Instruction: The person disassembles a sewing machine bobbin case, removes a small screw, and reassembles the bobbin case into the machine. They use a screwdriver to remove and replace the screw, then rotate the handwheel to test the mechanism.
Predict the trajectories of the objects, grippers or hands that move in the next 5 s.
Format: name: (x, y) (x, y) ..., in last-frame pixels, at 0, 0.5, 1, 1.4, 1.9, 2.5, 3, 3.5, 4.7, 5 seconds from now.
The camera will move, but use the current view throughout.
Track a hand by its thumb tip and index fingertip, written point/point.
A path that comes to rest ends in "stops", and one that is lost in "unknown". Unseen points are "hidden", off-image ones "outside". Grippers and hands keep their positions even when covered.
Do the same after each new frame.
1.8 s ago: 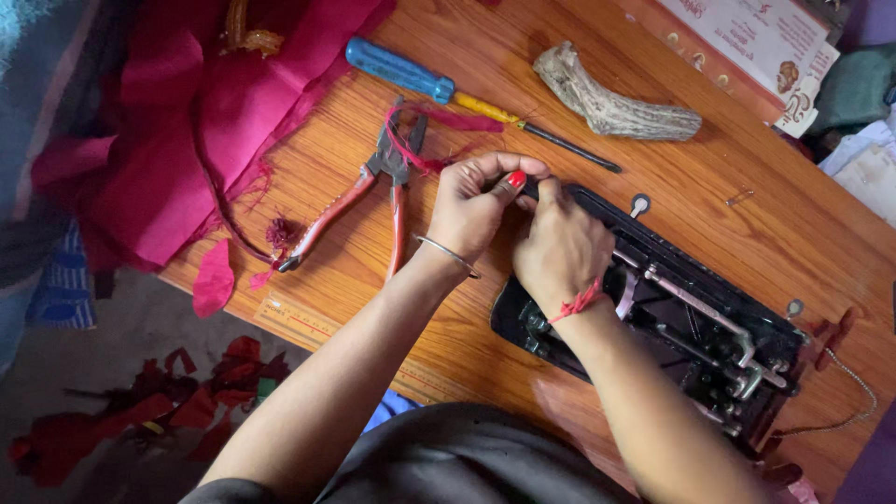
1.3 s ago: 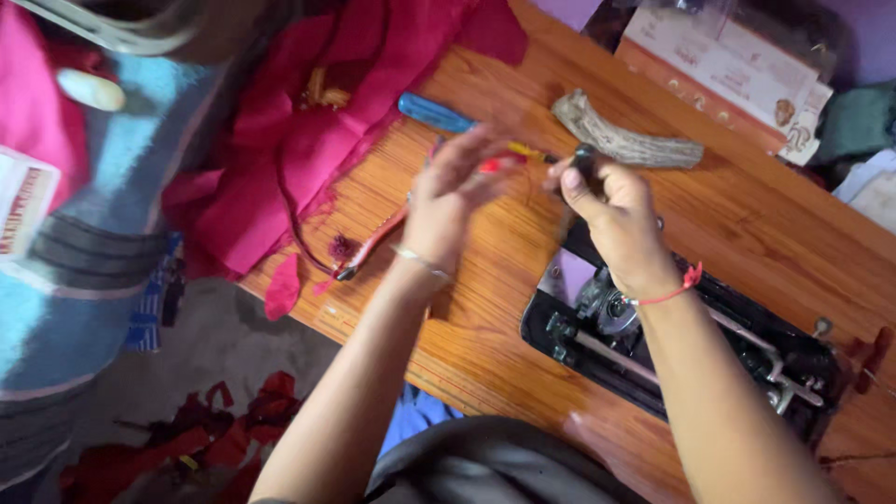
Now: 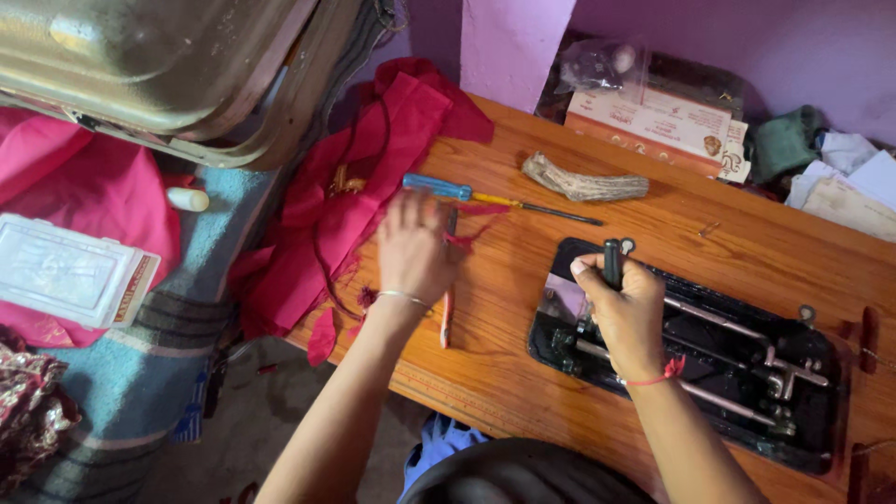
black-handled screwdriver: (613, 273) (631, 280) (719, 308) (683, 297) (664, 284) (661, 280) (669, 281) (672, 281) stops
narrow pink fabric strip: (469, 220) (431, 207) stops
left hand: (460, 253)/(440, 204) (436, 222)/(400, 192) (486, 256)/(476, 243) (489, 253)/(483, 254) (573, 327)/(574, 321) (575, 320)/(574, 316) (576, 325)/(579, 323) (584, 327)/(571, 321) (580, 324)/(576, 323) (582, 328)/(581, 324)
right hand: (576, 263)/(577, 270) (596, 268)/(594, 273) (691, 270)/(688, 274) (648, 268)/(647, 275) (628, 270)/(627, 274) (625, 268)/(626, 273) (633, 268)/(633, 272) (637, 268)/(636, 272) stops

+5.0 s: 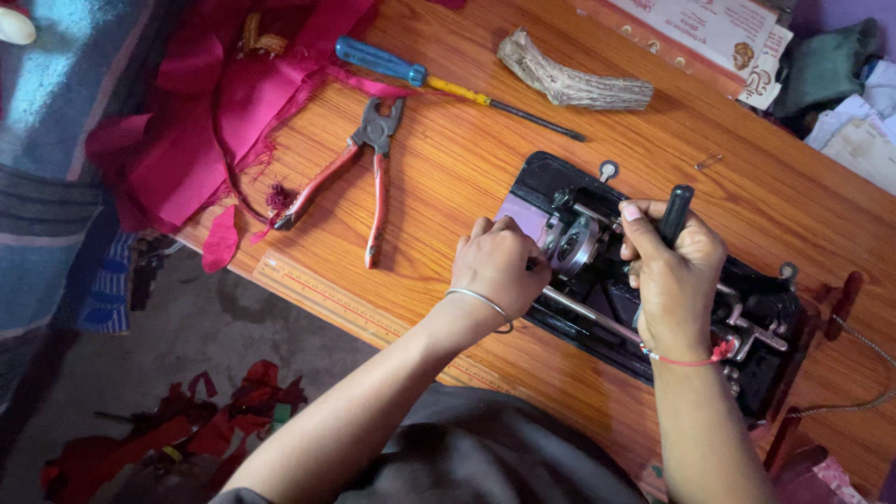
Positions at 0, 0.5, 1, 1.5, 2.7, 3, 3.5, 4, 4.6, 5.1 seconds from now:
black-handled screwdriver: (668, 234) (666, 232) (595, 266) (602, 275) (600, 279) (600, 274) (598, 277) (642, 249) (685, 263) (676, 239)
left hand: (540, 272)/(540, 267) (542, 267)/(539, 263) (534, 271)/(534, 269) (541, 277)/(540, 268) (537, 314)/(544, 290) (548, 315)/(546, 285) (548, 306)/(542, 280) (541, 301)/(536, 282) (536, 302)/(542, 288) (538, 303)/(549, 284)
right hand: (628, 208)/(626, 213) (625, 211)/(624, 214) (556, 264)/(604, 276) (578, 289)/(578, 240) (616, 276)/(559, 263) (619, 274)/(561, 261) (588, 277)/(559, 256) (616, 252)/(602, 225) (644, 242)/(648, 231) (712, 201)/(665, 217)

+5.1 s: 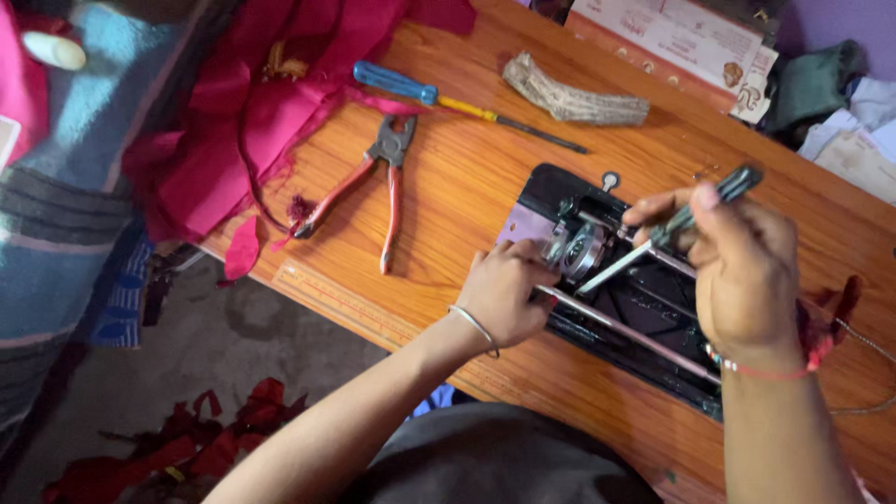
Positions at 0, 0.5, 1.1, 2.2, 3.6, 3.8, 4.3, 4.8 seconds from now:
black-handled screwdriver: (672, 230) (687, 259) (698, 318) (684, 319) (483, 225) (492, 230) (496, 232) (497, 236)
left hand: (547, 304)/(556, 286) (553, 274)/(544, 267) (550, 269)/(542, 252) (559, 281)/(557, 275) (449, 205)/(450, 185) (460, 215)/(464, 190) (464, 221)/(467, 195) (465, 214)/(467, 198)
right hand: (702, 194)/(662, 211) (687, 228)/(663, 240) (684, 293)/(673, 301) (678, 293)/(659, 293) (482, 237)/(478, 216) (485, 248)/(485, 225) stops

